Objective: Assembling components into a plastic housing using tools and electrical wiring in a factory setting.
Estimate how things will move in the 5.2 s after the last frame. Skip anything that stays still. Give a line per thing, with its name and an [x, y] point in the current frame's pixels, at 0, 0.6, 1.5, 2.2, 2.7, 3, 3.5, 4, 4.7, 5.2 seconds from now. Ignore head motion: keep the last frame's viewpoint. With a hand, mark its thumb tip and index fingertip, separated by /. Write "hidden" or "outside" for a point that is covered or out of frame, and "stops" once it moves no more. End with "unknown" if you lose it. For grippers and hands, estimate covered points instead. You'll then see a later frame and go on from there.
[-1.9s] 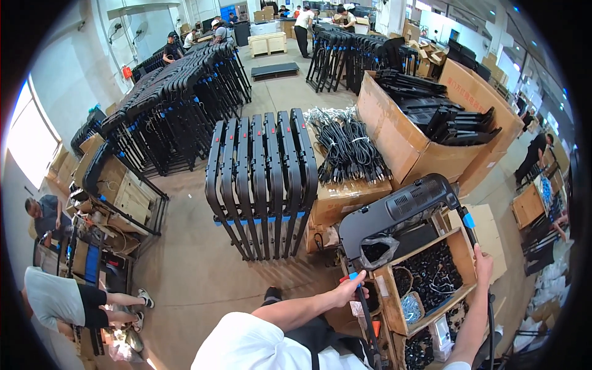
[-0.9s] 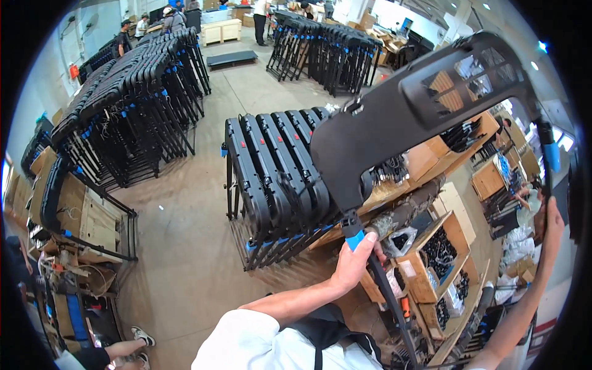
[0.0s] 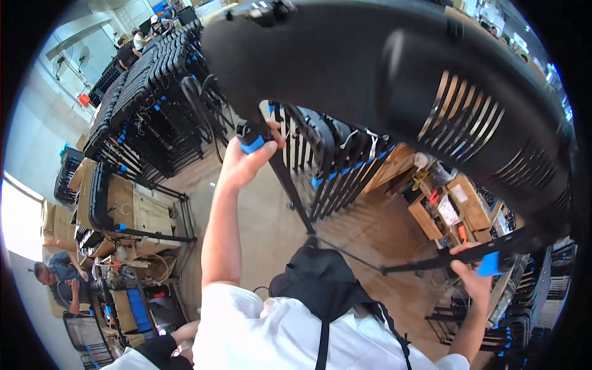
black tube frame with vented plastic console housing: [388, 88] [293, 147] [298, 137] [298, 136] [286, 122] [286, 122] [286, 122] [286, 122] hidden hidden
left hand: [275, 145]/[276, 128] [259, 135]/[259, 131] [277, 124]/[277, 120] [272, 126]/[274, 122] [284, 106]/[290, 91] [322, 131]/[332, 110] [359, 124]/[361, 104] [390, 112]/[384, 92] [474, 202]/[476, 199] [429, 237]/[429, 233]
right hand: [455, 264]/[462, 250] [322, 230]/[325, 221] [309, 213]/[314, 218] [309, 203]/[314, 204] [316, 227]/[331, 229] [322, 234]/[337, 236] [349, 273]/[359, 272] [358, 311]/[363, 310] [416, 298]/[413, 301] [471, 324]/[466, 325]

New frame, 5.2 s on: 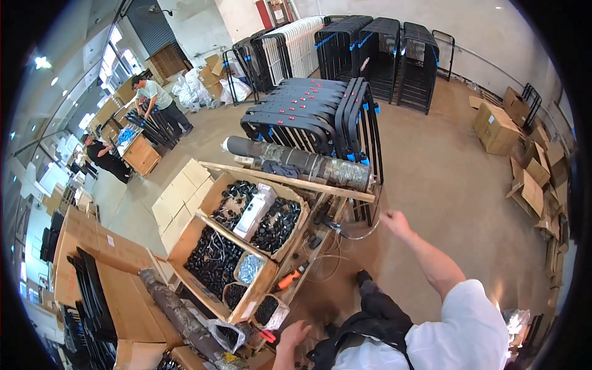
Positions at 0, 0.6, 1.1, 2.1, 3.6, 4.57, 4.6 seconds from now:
bare black tube frame with blue clips: [359, 116] [375, 99] [421, 117] [380, 174] [254, 255] [267, 248] [267, 248]
left hand: [310, 327]/[303, 322] [323, 282]/[315, 280] [394, 173]/[391, 173] [379, 216]/[375, 224] [220, 361]/[214, 365] [271, 258]/[273, 256] [278, 251]/[279, 249]
right hand: [381, 218]/[381, 219] [353, 138]/[357, 141] [418, 168]/[419, 173] [393, 237]/[387, 241] [326, 228]/[324, 229] [335, 229]/[339, 221] [341, 228]/[346, 220]

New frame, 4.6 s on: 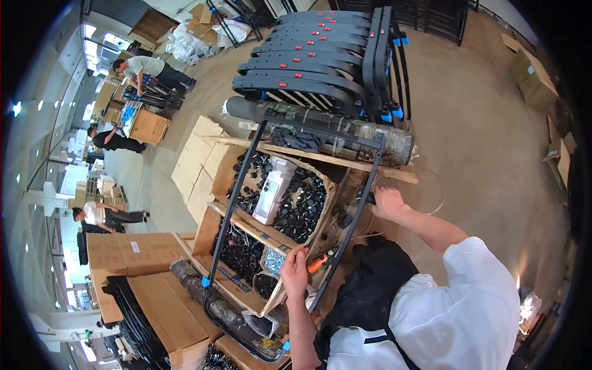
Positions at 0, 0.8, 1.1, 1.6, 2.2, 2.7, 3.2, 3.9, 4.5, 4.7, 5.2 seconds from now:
black pneumatic drill with air hose: [366, 196] [394, 135] [391, 132] [389, 133] [392, 136] [338, 122] [233, 104] [243, 102] [246, 101] [246, 99] [218, 163]
left hand: [300, 253]/[302, 248] [391, 115]/[395, 117] [387, 115]/[390, 115] [388, 122]/[391, 121] [390, 119]/[396, 121] [333, 105]/[341, 108] [222, 95]/[229, 95] [232, 94]/[240, 93] [234, 94]/[241, 93] [234, 91]/[240, 90] [204, 157]/[211, 156]
right hand: [373, 208]/[379, 196] [395, 147]/[405, 147] [396, 143]/[408, 153] [394, 148]/[402, 140] [394, 154]/[400, 157] [334, 142]/[342, 146] [236, 115]/[247, 111] [249, 110]/[261, 108] [254, 110]/[258, 110] [253, 110]/[257, 110] [223, 173]/[231, 168]

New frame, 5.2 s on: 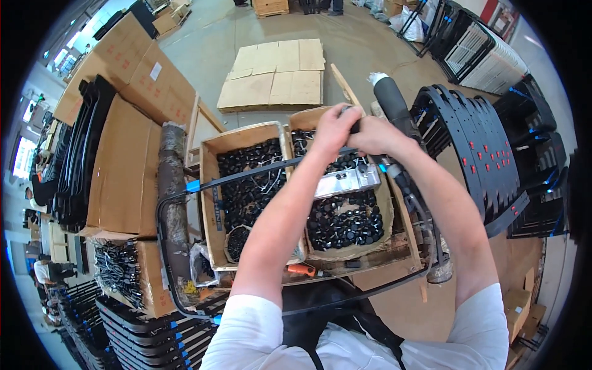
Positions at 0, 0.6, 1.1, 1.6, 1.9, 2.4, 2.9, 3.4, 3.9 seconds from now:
black pneumatic drill with air hose: [355, 126] [290, 135] [290, 140] [297, 135] [313, 159] [340, 314] [334, 324] stops
left hand: [358, 108]/[360, 114] [290, 118]/[297, 121] [287, 123]/[294, 124] [294, 117]/[300, 120] [313, 144]/[318, 143] [349, 311]/[354, 306] [342, 323]/[345, 316] [339, 319]/[341, 313] [333, 325]/[334, 318]
right hand: [353, 142]/[358, 144] [290, 153]/[305, 158] [290, 158]/[300, 163] [298, 153]/[297, 151] [304, 179]/[312, 177] [329, 327]/[346, 327] [329, 336]/[343, 332] [331, 334]/[345, 327] [331, 334]/[341, 323]

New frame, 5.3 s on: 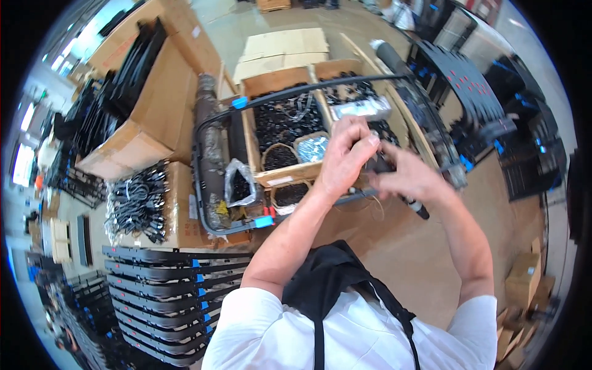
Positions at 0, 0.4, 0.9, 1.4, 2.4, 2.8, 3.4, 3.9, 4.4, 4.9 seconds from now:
black pneumatic drill with air hose: [379, 165] [275, 173] [255, 149] [255, 149] [256, 143] [254, 141] [254, 144] [263, 145] [265, 143] [266, 140]
left hand: [376, 145]/[371, 147] [269, 151]/[275, 162] [249, 134]/[250, 145] [248, 134]/[248, 145] [252, 130]/[249, 142] [252, 127]/[247, 140] [254, 132]/[243, 144] [263, 133]/[250, 141] stops
right hand: [375, 183]/[371, 158] [288, 187]/[282, 165] [260, 161]/[258, 140] [260, 160]/[261, 140] [258, 157]/[258, 131] [257, 154]/[255, 138] [258, 159]/[254, 140] [265, 159]/[266, 139] [270, 156]/[271, 137] [272, 154]/[270, 133]

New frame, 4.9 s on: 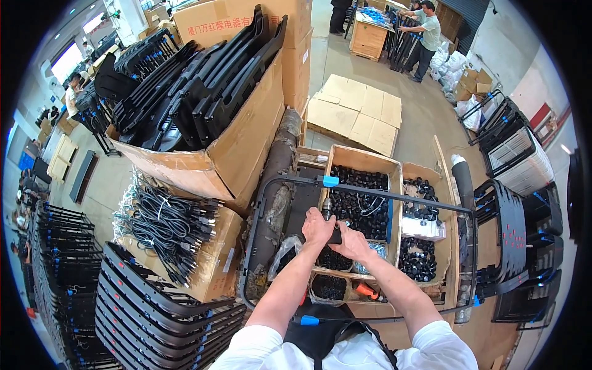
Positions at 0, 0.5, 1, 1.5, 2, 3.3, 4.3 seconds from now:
black pneumatic drill with air hose: [331, 228] [331, 225] [332, 224] [331, 228] [330, 233] [295, 346] [294, 341]
left hand: [335, 217]/[316, 213] [334, 214]/[316, 210] [335, 213]/[317, 208] [335, 216]/[317, 212] [334, 221]/[316, 217] [296, 332]/[295, 335] [299, 327]/[294, 329]
right hand: [332, 246]/[339, 223] [331, 243]/[340, 217] [331, 242]/[334, 221] [330, 246]/[333, 225] [329, 251]/[335, 231] [299, 359]/[303, 343] [300, 354]/[303, 339]

